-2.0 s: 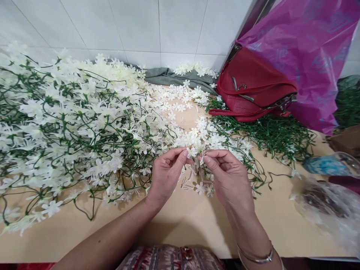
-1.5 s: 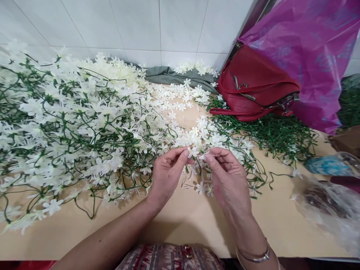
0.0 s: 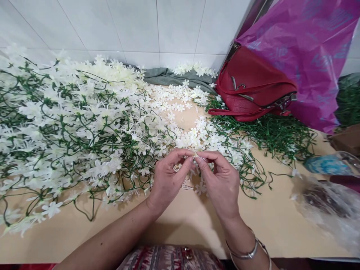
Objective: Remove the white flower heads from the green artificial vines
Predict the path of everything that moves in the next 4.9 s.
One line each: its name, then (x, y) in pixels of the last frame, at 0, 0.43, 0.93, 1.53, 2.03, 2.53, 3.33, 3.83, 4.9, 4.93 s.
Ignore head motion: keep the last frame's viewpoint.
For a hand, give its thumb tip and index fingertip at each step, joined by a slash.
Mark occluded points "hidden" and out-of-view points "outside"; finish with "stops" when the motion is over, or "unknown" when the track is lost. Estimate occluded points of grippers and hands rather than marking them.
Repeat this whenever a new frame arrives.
white flower head: (196, 155) (198, 157) (205, 158) (206, 162) (224, 165) (222, 169) (211, 169) (208, 172) (203, 173) (203, 173)
green sprig with white blossoms: (201, 178) (201, 178) (201, 178) (199, 171) (209, 176) (206, 176) (203, 182) stops
left hand: (193, 159)/(195, 156) (197, 162)/(197, 161) (186, 152)/(190, 147) (176, 144)/(182, 149) (203, 169)/(214, 151) (198, 158)/(207, 158) (203, 169)/(203, 174) (205, 170)/(200, 180) stops
right hand: (199, 157)/(197, 156) (201, 159)/(201, 160) (206, 160)/(211, 162) (206, 162)/(213, 164) (225, 167)/(233, 171) (224, 169)/(231, 172) (212, 169)/(215, 170) (209, 172)/(211, 174) (203, 171)/(208, 173) (203, 171)/(208, 173)

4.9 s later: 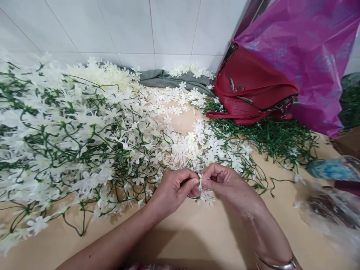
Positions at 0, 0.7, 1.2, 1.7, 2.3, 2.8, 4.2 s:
white flower head: hidden hidden hidden hidden hidden (195, 184) (171, 170)
left hand: (201, 180)/(200, 189) (108, 133)/(99, 101) (190, 167)/(199, 153) (189, 135)/(191, 135) (178, 115)/(184, 97) (200, 190)/(204, 188) (166, 169)/(168, 165)
right hand: (200, 181)/(206, 182) (230, 172)/(222, 170) (240, 180)/(229, 175) (225, 182)/(219, 177) (203, 197)/(197, 199) (203, 184)/(202, 190) (195, 168)/(192, 176)

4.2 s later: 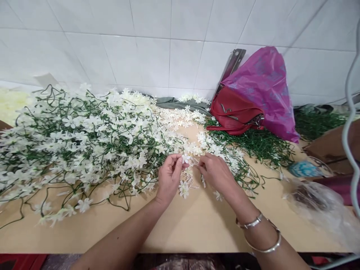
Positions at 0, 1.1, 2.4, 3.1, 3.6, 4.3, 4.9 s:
white flower head: (185, 159) (190, 165) (188, 157) (199, 159) (204, 157) (200, 159) (200, 157)
left hand: (182, 157)/(182, 157) (190, 165)/(188, 165) (184, 159)/(186, 160) (187, 173)/(193, 173) (193, 157)/(195, 157) (198, 158)/(200, 156) (199, 161)/(196, 161)
right hand: (200, 164)/(199, 169) (195, 169)/(196, 169) (187, 159)/(187, 156) (201, 158)/(200, 159) (207, 157)/(209, 158) (202, 159)/(203, 160) (202, 157)/(204, 158)

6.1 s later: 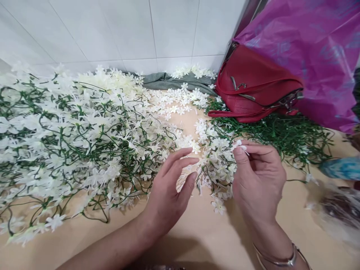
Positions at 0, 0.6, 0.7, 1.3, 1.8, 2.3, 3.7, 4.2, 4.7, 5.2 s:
white flower head: (238, 146) (244, 145) (240, 147) (210, 157) (205, 161) (203, 163) (198, 166) (194, 166) stops
forked green stem: hidden hidden hidden (186, 150) (195, 165) (193, 179) (192, 187) (190, 180) (191, 179) (190, 182)
left hand: (191, 172)/(199, 163) (204, 166)/(204, 173) (201, 164)/(202, 171) (186, 159)/(193, 155) (189, 170)/(199, 174) (189, 167)/(193, 169) (192, 168)/(192, 178) (188, 169)/(189, 177) stops
right hand: (237, 147)/(244, 150) (240, 146)/(247, 150) (237, 148)/(245, 150) (211, 157)/(217, 160) (208, 160)/(213, 163) (205, 163)/(212, 165) (200, 167)/(207, 167) (194, 167)/(201, 168) (192, 168)/(199, 168) (194, 168)/(198, 170)

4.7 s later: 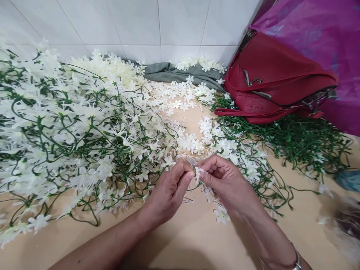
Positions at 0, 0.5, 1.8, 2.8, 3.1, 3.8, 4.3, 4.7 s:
white flower head: (198, 173) (198, 172) (198, 173) (227, 234) (221, 269) stops
forked green stem: (193, 184) (192, 189) (193, 190) (206, 254) (198, 243) stops
left hand: (191, 173)/(190, 183) (191, 174)/(191, 181) (191, 173)/(191, 181) (221, 228)/(219, 231) (209, 199)/(218, 179) (187, 166)/(183, 170) (184, 162)/(185, 160) (189, 171)/(193, 164)
right hand: (195, 173)/(203, 173) (198, 173)/(201, 175) (197, 170)/(198, 172) (232, 147)/(232, 143) (240, 147)/(237, 145) (203, 177)/(197, 180) (203, 171)/(203, 176) (195, 170)/(200, 172)

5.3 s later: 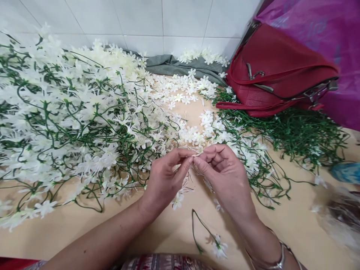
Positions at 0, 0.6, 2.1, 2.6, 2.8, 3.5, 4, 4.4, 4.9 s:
white flower head: (220, 249) (220, 249) (220, 249) (220, 249) (220, 249) (220, 249) (244, 249) (211, 161) hidden
forked green stem: (199, 226) (199, 226) (199, 226) (199, 226) (199, 226) (202, 239) (228, 238) (200, 162) (198, 160)
white flower head: (196, 154) (193, 155) (196, 155) (200, 157) (200, 156) (225, 143) (223, 144) (225, 147) (208, 160)
left hand: (191, 160)/(194, 158) (192, 157)/(190, 156) (194, 158)/(197, 157) (195, 159)/(199, 159) (195, 162)/(200, 156) (208, 254)/(206, 248) (229, 254)/(223, 254) (197, 157)/(199, 161) (197, 157)/(193, 164)
right hand: (196, 157)/(205, 153) (200, 158)/(201, 162) (197, 160)/(198, 164) (199, 157)/(201, 153) (201, 155)/(202, 158) (220, 143)/(225, 146) (219, 144)/(224, 146) (221, 148)/(224, 147) (205, 160)/(207, 161)

